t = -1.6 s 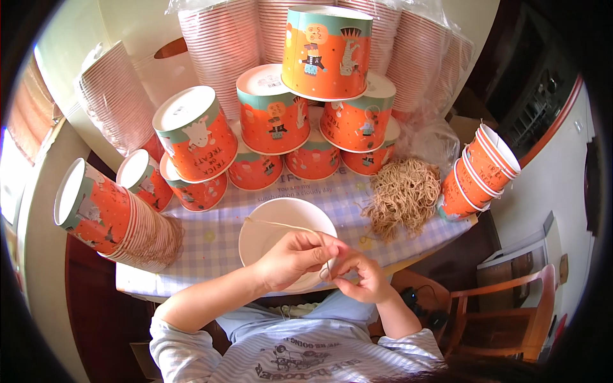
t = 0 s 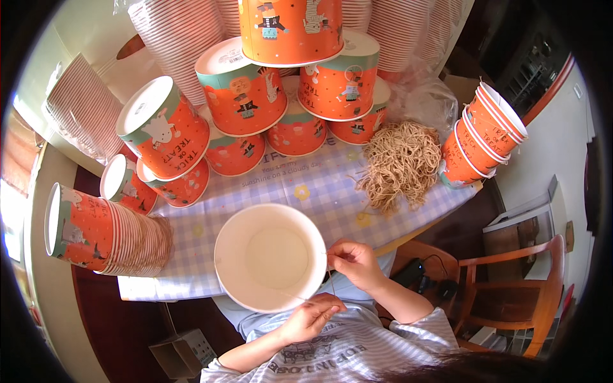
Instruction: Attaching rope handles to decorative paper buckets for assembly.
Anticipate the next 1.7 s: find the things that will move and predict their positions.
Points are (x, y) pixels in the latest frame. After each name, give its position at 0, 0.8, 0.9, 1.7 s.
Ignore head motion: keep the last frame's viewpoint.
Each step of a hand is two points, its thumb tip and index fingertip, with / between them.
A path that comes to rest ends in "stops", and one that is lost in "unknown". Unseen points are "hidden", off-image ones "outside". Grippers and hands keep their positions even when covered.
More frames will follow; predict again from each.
paper bucket with white interior: (270, 258) (262, 267) (261, 268) (245, 255)
tan rope handle: (311, 302) (266, 334) (262, 338) (219, 264)
left hand: (335, 307)/(341, 308) (311, 348)/(323, 332) (305, 352)/(314, 336) (206, 302)/(204, 274)
right hand: (329, 258)/(325, 257) (318, 257)/(321, 242) (321, 262)/(323, 247) (286, 298)/(274, 293)

